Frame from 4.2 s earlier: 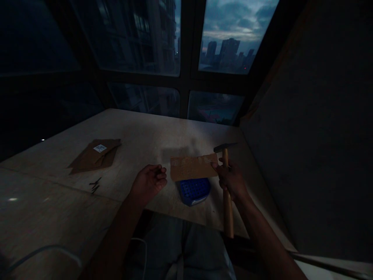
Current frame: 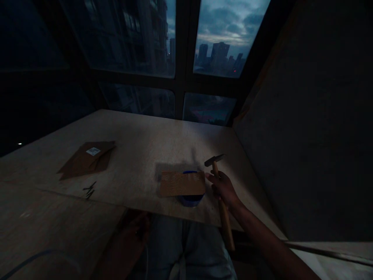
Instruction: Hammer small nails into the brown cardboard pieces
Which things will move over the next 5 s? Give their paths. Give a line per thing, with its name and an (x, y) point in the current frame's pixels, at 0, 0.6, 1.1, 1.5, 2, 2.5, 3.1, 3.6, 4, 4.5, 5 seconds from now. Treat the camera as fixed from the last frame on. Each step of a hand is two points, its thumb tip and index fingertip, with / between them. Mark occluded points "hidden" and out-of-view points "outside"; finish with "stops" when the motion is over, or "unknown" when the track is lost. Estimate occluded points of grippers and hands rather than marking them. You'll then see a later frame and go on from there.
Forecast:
wooden-handled hammer: (221, 196) (223, 202) (225, 200) (226, 198) (230, 206) (235, 208) (232, 204) (228, 194) stops
small dark nail: hidden hidden hidden hidden (115, 182) (197, 172) stops
left hand: (134, 222)/(135, 207) (132, 191)/(129, 189) (95, 193)/(95, 184) (92, 201)/(100, 190) (118, 181)/(119, 179) (197, 172)/(200, 170) (196, 172)/(201, 171) (196, 173)/(199, 165) stops
right hand: (204, 175)/(209, 172) (210, 184)/(212, 181) (212, 189)/(215, 185) (213, 189)/(216, 185) (216, 188)/(218, 184) (223, 192)/(222, 188) (223, 189)/(218, 186) (218, 181)/(211, 176) (215, 179)/(209, 175) (212, 183)/(205, 178) (215, 180)/(208, 175)

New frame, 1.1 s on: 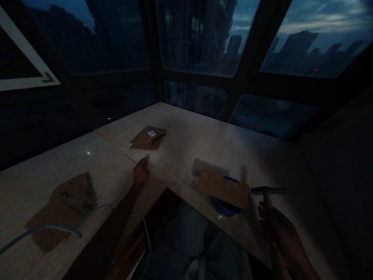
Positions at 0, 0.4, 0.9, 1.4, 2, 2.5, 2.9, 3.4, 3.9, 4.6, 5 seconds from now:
wooden-handled hammer: (272, 228) (273, 226) (279, 239) (288, 245) (285, 237) (286, 224) (281, 222) (277, 224) (281, 222) (278, 224) (273, 226)
brown cardboard strip: (223, 189) (223, 189) (223, 189) (220, 186) (219, 186) (219, 186) (218, 186) (217, 186) (218, 187) (215, 185) (212, 183)
small dark nail: hidden hidden (166, 161) (241, 180) (239, 180) (238, 180) (238, 180) (237, 181) (238, 181) (235, 181) (233, 178)
left hand: (149, 163)/(150, 157) (145, 169)/(151, 163) (168, 161)/(167, 160) (241, 181)/(245, 180) (238, 180)/(245, 182) (238, 182)/(244, 174) (238, 183)/(241, 171) (237, 184)/(240, 173) (237, 183)/(241, 173) (234, 185)/(240, 175) (230, 180)/(236, 170)
right hand: (257, 207)/(258, 204) (258, 207)/(260, 204) (263, 208)/(265, 205) (274, 217)/(270, 212) (276, 214)/(266, 207) (275, 202)/(261, 192) (267, 197)/(256, 189) (261, 201)/(251, 191) (268, 198)/(256, 189) (262, 202)/(251, 193) (256, 199)/(256, 194)

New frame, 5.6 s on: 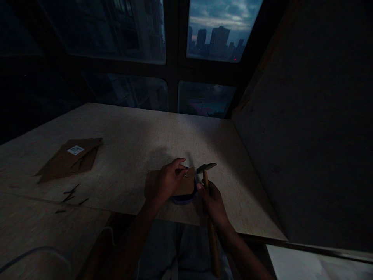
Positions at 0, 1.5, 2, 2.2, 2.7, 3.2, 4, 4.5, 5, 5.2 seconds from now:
wooden-handled hammer: (209, 208) (206, 186) (208, 188) (212, 185) (209, 189) (220, 187) (221, 195) (217, 195) (207, 190) (207, 189)
brown cardboard strip: (171, 182) (171, 178) (172, 177) (174, 175) (174, 179) stops
small dark nail: (186, 169) (190, 172) (191, 168) (194, 165) (191, 169) (190, 170) stops
left hand: (184, 170)/(187, 160) (188, 173)/(191, 166) (189, 169)/(192, 163) (192, 167)/(196, 160) (190, 171)/(193, 167) (189, 171)/(191, 167) (189, 173)/(190, 164) (190, 172)/(190, 163) (188, 171)/(190, 163) (185, 172)/(188, 163)
right hand: (198, 184)/(199, 187) (195, 171)/(199, 166) (194, 165)/(199, 162) (197, 164)/(203, 163) (196, 168)/(201, 168) (211, 164)/(208, 164) (207, 180)/(206, 189) (205, 176)/(202, 174) (197, 174)/(197, 169) (198, 172)/(198, 169)

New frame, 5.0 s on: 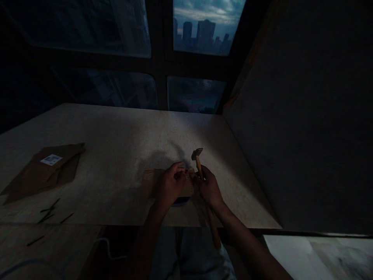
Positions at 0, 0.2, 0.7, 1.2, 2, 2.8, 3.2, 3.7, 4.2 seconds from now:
wooden-handled hammer: (205, 191) (205, 190) (208, 189) (211, 189) (226, 198) (225, 193) (225, 191) (208, 177) (207, 179)
brown cardboard strip: (168, 183) (168, 183) (170, 181) (176, 183) stops
left hand: (183, 173)/(185, 164) (180, 174)/(183, 164) (185, 170)/(187, 166) (195, 195)/(190, 171) (194, 193)/(197, 182) (200, 203)/(197, 178) stops
right hand: (193, 175)/(192, 170) (194, 173)/(193, 169) (196, 169)/(196, 166) (198, 171)/(198, 167) (210, 178)/(208, 187) (215, 177)/(210, 179) (211, 171)/(210, 167) (193, 169)/(196, 159) (193, 166)/(195, 160)

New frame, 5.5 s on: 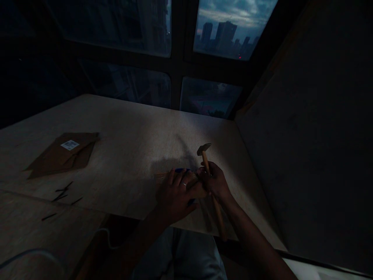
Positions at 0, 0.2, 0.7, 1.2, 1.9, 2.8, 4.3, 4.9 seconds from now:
wooden-handled hammer: (212, 186) (212, 185) (216, 183) (209, 184) (209, 181) (225, 198) (215, 199) (217, 204)
left hand: (200, 205)/(202, 182) (200, 205)/(202, 181) (200, 206)/(202, 181) (206, 210)/(199, 177) (191, 173)/(194, 164) (190, 174)/(189, 160) (189, 175)/(194, 168) (188, 175)/(190, 162)
right hand: (198, 169)/(200, 165) (198, 169)/(201, 164) (200, 167)/(204, 160) (194, 171)/(197, 163) (194, 170)/(196, 162) (212, 181)/(210, 189) (205, 176)/(205, 175) (207, 186)/(206, 197)

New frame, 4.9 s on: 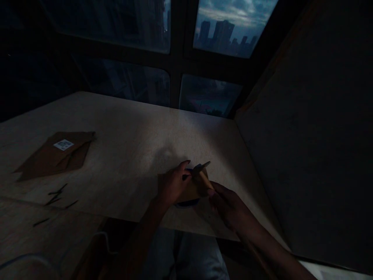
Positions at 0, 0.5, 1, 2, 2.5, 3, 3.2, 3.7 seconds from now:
wooden-handled hammer: (222, 207) (228, 200) (229, 201) (228, 205) (235, 218) (233, 225) (236, 232) (239, 235)
small dark nail: (41, 222) (41, 222) (41, 222) (41, 222) (41, 222) (30, 226) (50, 217) (185, 176)
left hand: (190, 176)/(191, 161) (190, 175)/(190, 159) (190, 175)/(191, 160) (175, 170)/(177, 157) (82, 209)/(76, 196) (30, 232)/(47, 224) (45, 221)/(57, 214) (185, 173)/(185, 179)
right hand: (211, 188)/(210, 199) (214, 181)/(207, 186) (212, 187)/(203, 183) (218, 183)/(218, 178) (222, 208)/(222, 197) (220, 222)/(220, 204) (224, 220)/(222, 205) (229, 220)/(225, 209)

